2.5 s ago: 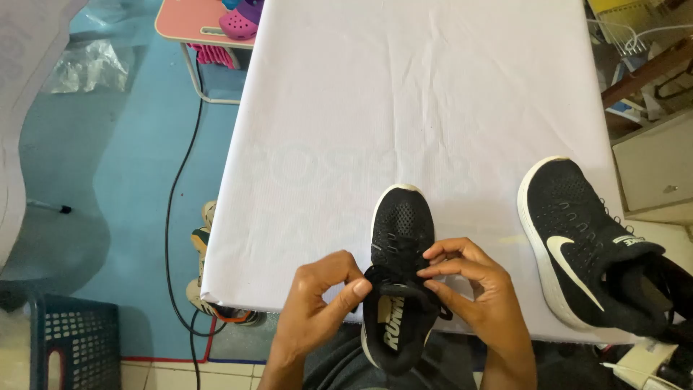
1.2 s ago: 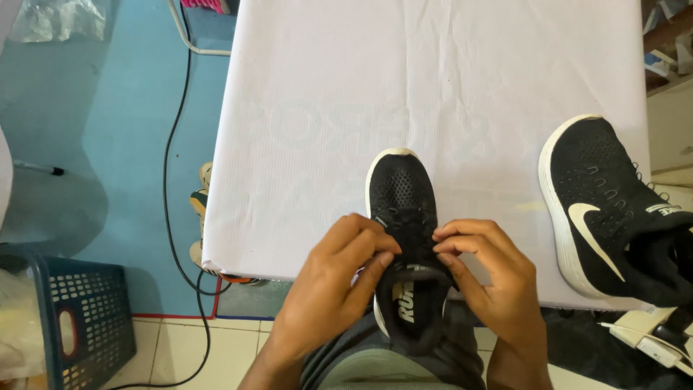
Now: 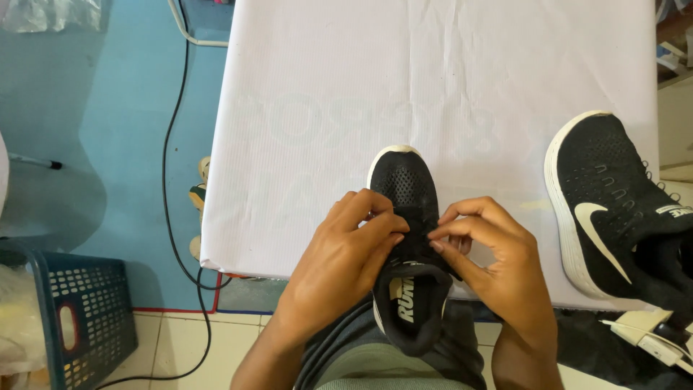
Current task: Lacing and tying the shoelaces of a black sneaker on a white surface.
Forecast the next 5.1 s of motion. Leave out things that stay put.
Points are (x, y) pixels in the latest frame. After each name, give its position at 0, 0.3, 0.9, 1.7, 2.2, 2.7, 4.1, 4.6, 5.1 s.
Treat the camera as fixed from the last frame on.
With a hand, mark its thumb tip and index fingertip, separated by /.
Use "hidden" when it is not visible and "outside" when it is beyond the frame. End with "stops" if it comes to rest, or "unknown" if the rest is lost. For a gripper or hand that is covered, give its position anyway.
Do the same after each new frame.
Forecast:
black sneaker with tied laces: (408, 249) (410, 251) (407, 273) (410, 281) (410, 280) (407, 278) (413, 279) (410, 278) (406, 272)
left hand: (398, 232)/(403, 227) (402, 232)/(406, 237) (389, 276)/(402, 273) (406, 293)/(397, 288) (401, 290)/(397, 287) (399, 283)/(400, 279) (398, 276)/(400, 282) (395, 276)/(397, 272) (400, 281)/(407, 274)
right hand: (432, 242)/(429, 237) (427, 242)/(416, 231) (429, 270)/(425, 270) (429, 303)/(424, 297) (427, 288)/(420, 285) (431, 277)/(422, 283) (433, 286)/(424, 289) (444, 281)/(428, 277) (451, 282)/(420, 273)

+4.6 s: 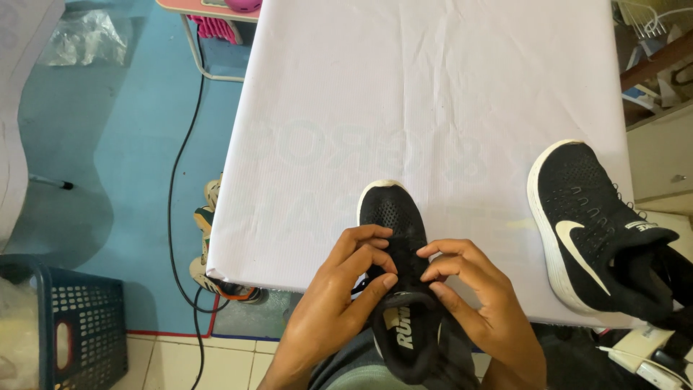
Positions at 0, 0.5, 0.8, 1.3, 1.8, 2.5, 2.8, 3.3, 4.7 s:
left hand: (391, 275)/(393, 273) (396, 281)/(403, 276) (396, 276)/(401, 274) (372, 267)/(384, 268) (384, 240)/(386, 234) (377, 236)/(383, 238) (388, 249)/(388, 251) (383, 245)/(384, 248) (390, 263)/(394, 264)
right hand: (436, 283)/(423, 281) (443, 282)/(415, 277) (427, 280)/(413, 277) (441, 280)/(428, 275) (413, 246)/(404, 234) (411, 235)/(406, 236) (410, 253)/(401, 254) (416, 248)/(412, 246) (427, 266)/(419, 265)

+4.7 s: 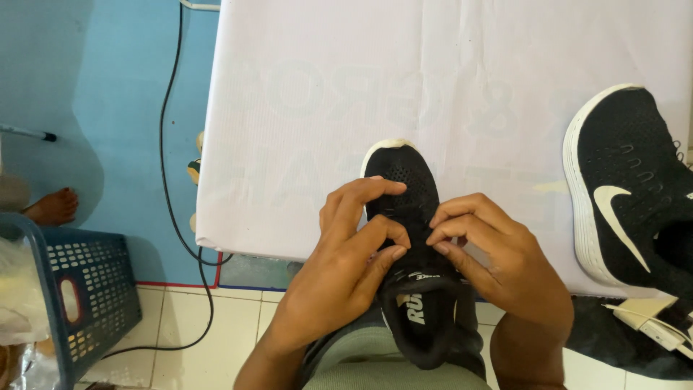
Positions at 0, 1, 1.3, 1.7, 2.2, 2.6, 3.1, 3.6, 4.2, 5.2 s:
black sneaker with tied laces: (416, 253) (399, 258) (396, 263) (396, 268) (399, 271) (392, 269) (392, 268) (388, 261) (395, 262) (400, 260)
left hand: (400, 245)/(404, 245) (376, 281)/(382, 275) (388, 276)/(393, 274) (408, 287)/(401, 283) (396, 278)/(391, 287) (367, 262)/(376, 255) (375, 268)/(377, 266) (332, 233)/(336, 223) (379, 237)/(367, 242) (381, 241)/(385, 231)
right hand: (441, 244)/(432, 242) (443, 288)/(439, 281) (438, 286)/(437, 285) (428, 294)/(429, 297) (423, 292)/(425, 301) (427, 287)/(427, 292) (427, 286)/(429, 287) (437, 282)/(434, 275) (435, 278)/(435, 274) (436, 274)/(437, 272)

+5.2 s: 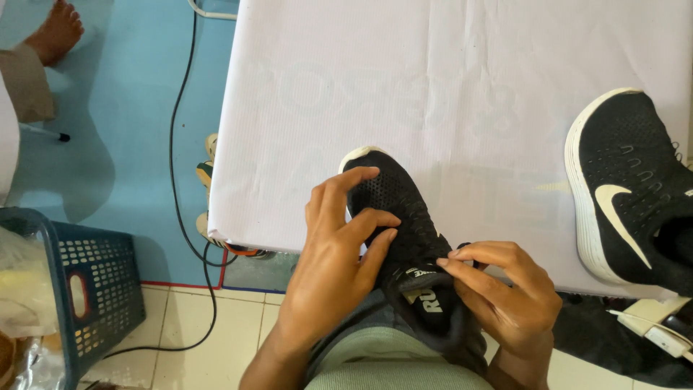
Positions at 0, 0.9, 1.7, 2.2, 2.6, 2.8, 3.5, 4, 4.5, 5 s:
black sneaker with tied laces: (409, 249) (409, 249) (411, 253) (413, 250) (410, 252) (410, 254) (409, 249) (380, 121) outside outside
left hand: (392, 230)/(395, 221) (403, 266)/(390, 263) (388, 243)/(398, 245) (384, 255)/(381, 239) (408, 311)/(370, 270) (398, 315)/(377, 281) (438, 327)/(426, 338) (360, 210)/(368, 217) (369, 13)/(354, 6) (364, 16)/outside
right hand: (444, 265)/(445, 263) (451, 268)/(442, 264) (444, 270)/(444, 267) (457, 270)/(453, 263) (467, 292)/(486, 247) (489, 261)/(498, 231) (459, 226)/(468, 208) (461, 223)/(460, 217) stops

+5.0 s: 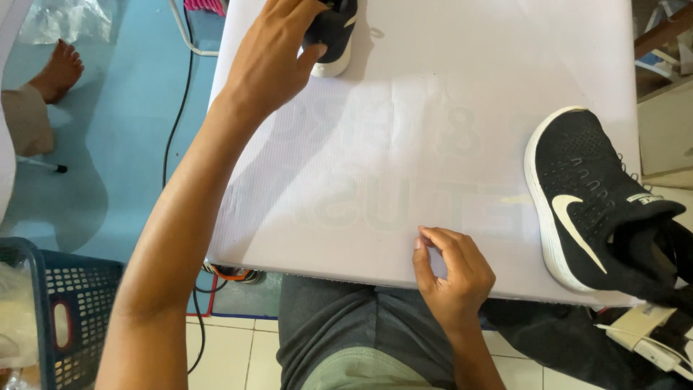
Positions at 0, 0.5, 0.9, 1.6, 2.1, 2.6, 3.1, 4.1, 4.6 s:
unlaced black sneaker: (600, 208) (595, 209) (599, 207) (400, 215) (395, 212) (388, 212) (396, 213) (389, 212) (389, 212)
black shoelace: hidden hidden hidden hidden hidden hidden (245, 213) (346, 170) (301, 125)
left hand: (323, 52)/(327, 9) (281, 208)/(281, 182) (262, 237)/(267, 224) (288, 266)/(296, 262) (447, 297)/(405, 245) (426, 299)/(393, 273) (183, 272)/(193, 199) (378, 136)/(382, 135) (273, 74)/(274, 73)
right hand: (423, 235)/(423, 232) (671, 262)/(687, 248) (630, 213)/(630, 210) (433, 230)/(427, 187) (425, 232)/(418, 188) (416, 231)/(410, 185) (422, 232)/(413, 172) (379, 147)/(382, 118) (437, 157)/(443, 146)

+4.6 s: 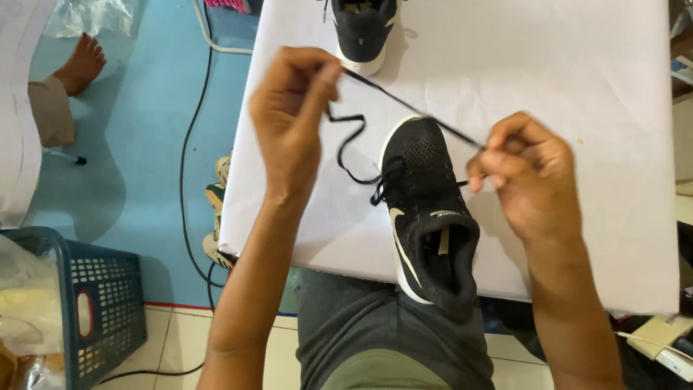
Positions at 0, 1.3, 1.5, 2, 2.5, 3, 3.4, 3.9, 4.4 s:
black shoelace: (353, 125) (304, 117) (355, 152) (334, 137) (358, 142) (316, 134) (314, 135) (319, 142) (317, 141)
left hand: (335, 73)/(336, 73) (191, 69)/(207, 62) (359, 104)/(366, 91) (407, 143)/(425, 133) (386, 134)/(398, 126) (398, 157)/(403, 158) (384, 167)/(384, 177) (396, 177)/(385, 184) (404, 169)/(405, 165)
right hand: (484, 159)/(491, 149) (491, 140)/(490, 117) (463, 156)/(460, 128) (453, 154)/(450, 134) (438, 154)/(438, 153) (426, 158)/(428, 151) (422, 174)/(416, 168) (416, 182)/(415, 174) (426, 174)/(430, 170)

